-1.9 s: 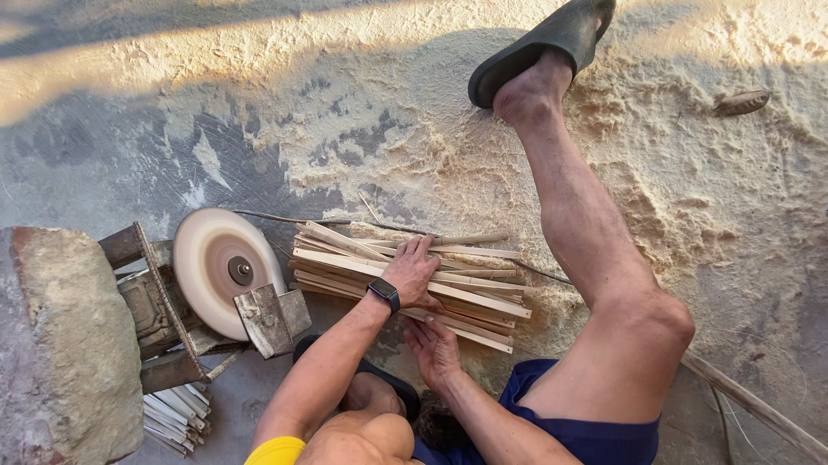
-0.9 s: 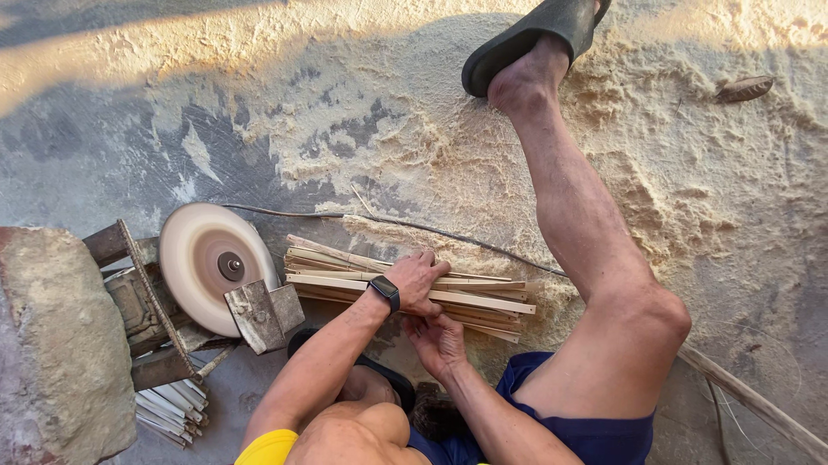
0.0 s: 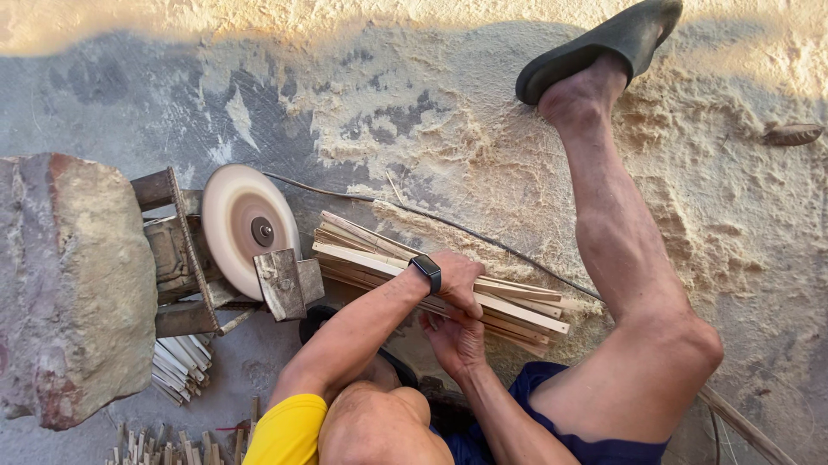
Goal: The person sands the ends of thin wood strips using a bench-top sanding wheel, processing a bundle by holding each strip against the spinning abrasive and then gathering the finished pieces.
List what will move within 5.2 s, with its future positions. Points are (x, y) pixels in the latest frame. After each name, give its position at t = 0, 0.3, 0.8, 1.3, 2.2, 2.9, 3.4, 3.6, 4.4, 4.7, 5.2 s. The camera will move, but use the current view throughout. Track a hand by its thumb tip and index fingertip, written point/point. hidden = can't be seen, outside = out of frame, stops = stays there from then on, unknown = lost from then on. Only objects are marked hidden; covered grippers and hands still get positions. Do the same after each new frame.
bundle of thin wood strips: (437, 282) (483, 264) (357, 294) (346, 305) (433, 331) (429, 329) (427, 326) (427, 322) (424, 342) stops
handful of thin wood strips: hidden hidden hidden hidden hidden hidden hidden hidden (453, 284) (449, 224) (476, 250)
left hand: (470, 313)/(473, 272) (506, 302)/(509, 259) (368, 369)/(353, 283) (334, 317)/(339, 264) (388, 302)/(390, 296) (417, 342)/(409, 308) (416, 328)/(410, 306) (413, 331)/(410, 304) (415, 339)/(407, 295) (419, 348)/(427, 285) (426, 354)/(417, 312)
right hand: (450, 311)/(448, 295) (454, 280)/(485, 252) (351, 312)/(355, 286) (372, 358)/(383, 288) (416, 334)/(429, 315) (427, 316)/(437, 297) (426, 317)/(446, 310) (438, 311)/(445, 302) (433, 300)/(442, 285) (414, 266)/(424, 258) (409, 245)/(416, 238)

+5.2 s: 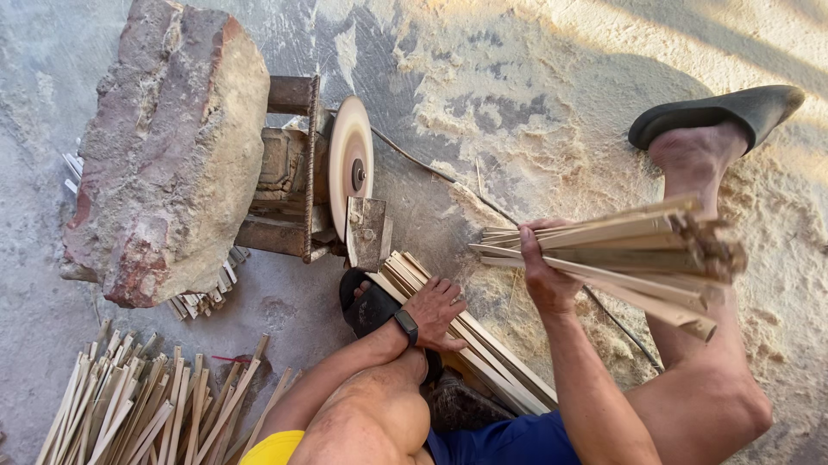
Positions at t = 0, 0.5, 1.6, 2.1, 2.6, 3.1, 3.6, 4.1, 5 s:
bundle of thin wood strips: (466, 336) (465, 338) (454, 310) (450, 312) (459, 310) (452, 321) (454, 324) (457, 314) (463, 315)
handful of thin wood strips: (602, 256) (493, 273) hidden hidden hidden hidden hidden hidden hidden
thin wood strip: hidden hidden (442, 216) (456, 215) (483, 191) stops
thin wood strip: hidden hidden hidden hidden hidden (463, 272) (474, 264) (490, 242) (490, 242)
thin wood strip: hidden hidden hidden hidden hidden hidden hidden (462, 265) (486, 248)
left hand: (462, 346)/(459, 303) (456, 284)/(450, 251) (416, 243)/(423, 232) (411, 244)/(423, 239) (415, 242)/(423, 240) (411, 252)/(421, 248) (415, 249)/(423, 250) (416, 247)/(422, 240) (423, 248)/(427, 243)
right hand: (524, 232)/(535, 226) (492, 301)/(489, 278) (406, 210)/(406, 207) (405, 211)/(408, 208) (429, 234)/(434, 227) (399, 229)/(398, 228) (405, 216)/(407, 209) (417, 225)/(416, 224) (433, 234)/(439, 224)

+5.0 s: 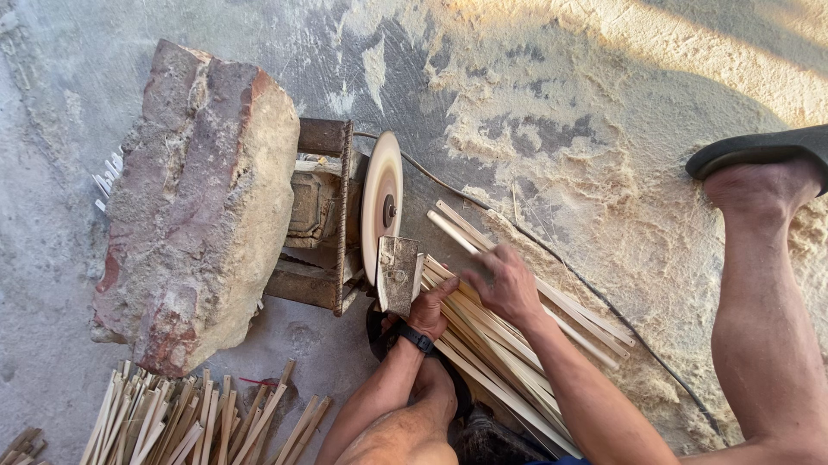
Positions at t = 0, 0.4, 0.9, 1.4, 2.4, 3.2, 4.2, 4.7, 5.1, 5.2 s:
bundle of thin wood strips: (494, 355) (490, 350) (478, 348) (494, 355) (480, 351) (492, 355) (483, 354) (492, 355) (486, 357) (484, 356)
thin wood strip: hidden hidden hidden (517, 329) (506, 307) hidden hidden hidden hidden hidden
thin wood strip: hidden hidden hidden hidden hidden hidden hidden (521, 313) (488, 312) (488, 308)
right hand: (467, 272)/(473, 260) (454, 259)/(453, 259) (438, 253)/(440, 249) (470, 287)/(472, 281) (439, 254)/(441, 254) (473, 261)/(470, 258) (450, 247)/(452, 239) (467, 271)/(465, 267) (432, 254)/(428, 252) (429, 253)/(427, 250)

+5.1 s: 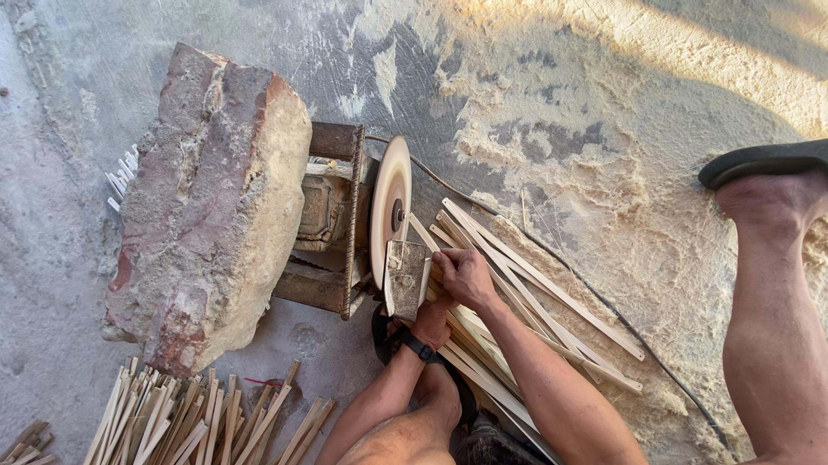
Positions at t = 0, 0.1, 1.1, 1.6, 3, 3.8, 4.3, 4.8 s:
thin wood strip: hidden hidden (532, 323) (513, 309) hidden hidden hidden hidden
thin wood strip: hidden hidden hidden hidden (497, 303) (514, 305) hidden hidden
thin wood strip: hidden hidden hidden hidden hidden hidden (507, 311) (492, 317)
left hand: (455, 297)/(458, 286) (457, 296)/(459, 289) (455, 296)/(450, 272) (451, 301)/(455, 290) (463, 303)/(464, 284) (452, 291)/(454, 280) (448, 294)/(454, 283) (439, 314)/(454, 298)
right hand: (436, 258)/(433, 255) (433, 257)/(431, 253) (460, 266)/(456, 262) (440, 254)/(443, 262) (449, 258)/(446, 257) (459, 258)/(462, 244) (451, 265)/(446, 263) (440, 266)/(441, 258)

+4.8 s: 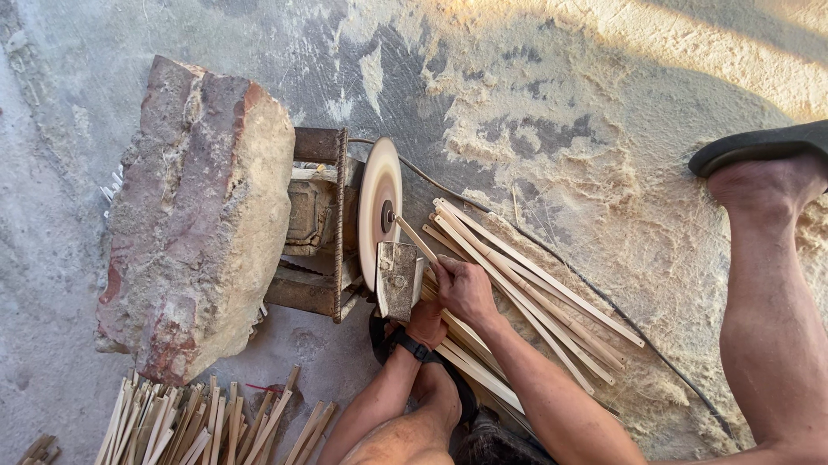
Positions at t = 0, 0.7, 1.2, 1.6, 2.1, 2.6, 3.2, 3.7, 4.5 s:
thin wood strip: (489, 314) (517, 300) hidden hidden hidden hidden hidden hidden hidden
thin wood strip: hidden hidden hidden hidden hidden (532, 336) (501, 314) (515, 306) hidden
left hand: (440, 313)/(455, 297) (449, 293)/(449, 279) (447, 298)/(449, 285) (451, 303)/(449, 288) (451, 299)/(446, 281) (451, 287)/(449, 276) (442, 288)/(445, 278) (450, 291)/(447, 284) (445, 292)/(455, 285)
right hand: (435, 265)/(437, 257) (451, 260)/(454, 250) (446, 263)/(439, 263) (431, 261)/(427, 258) (457, 269)/(466, 257) (478, 297)/(474, 291) (435, 263)/(434, 251) (450, 259)/(452, 244) (445, 267)/(441, 261)

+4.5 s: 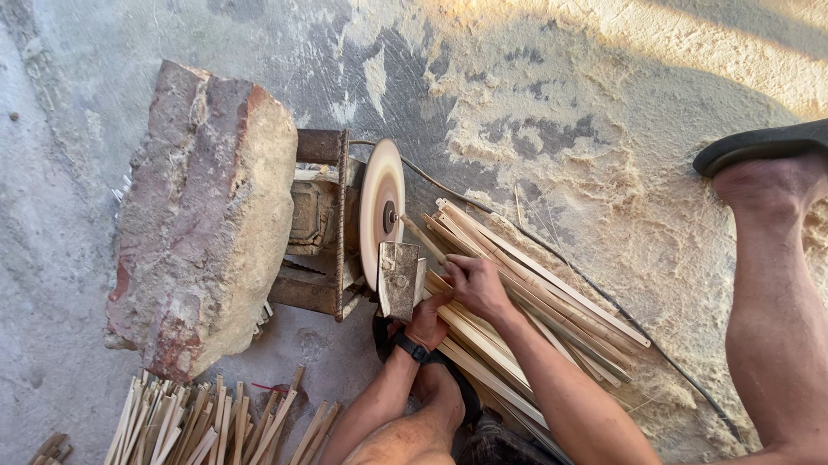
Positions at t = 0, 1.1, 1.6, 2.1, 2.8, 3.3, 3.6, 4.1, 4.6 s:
thin wood strip: hidden (520, 327) (503, 320) (519, 307) hidden hidden hidden hidden hidden
thin wood strip: hidden hidden hidden hidden (480, 308) (507, 311) (516, 303) hidden hidden
left hand: (448, 292)/(458, 285) (452, 291)/(454, 281) (449, 300)/(453, 287) (454, 300)/(454, 282) (450, 314)/(463, 300) (447, 313)/(460, 294) (453, 297)/(454, 284) stops
right hand: (448, 267)/(444, 260) (473, 291)/(472, 287) (443, 272)/(440, 266) (455, 269)/(464, 251) (434, 260)/(432, 250) (442, 267)/(441, 253) (458, 266)/(458, 250) (453, 272)/(450, 265) (445, 264)/(447, 254)

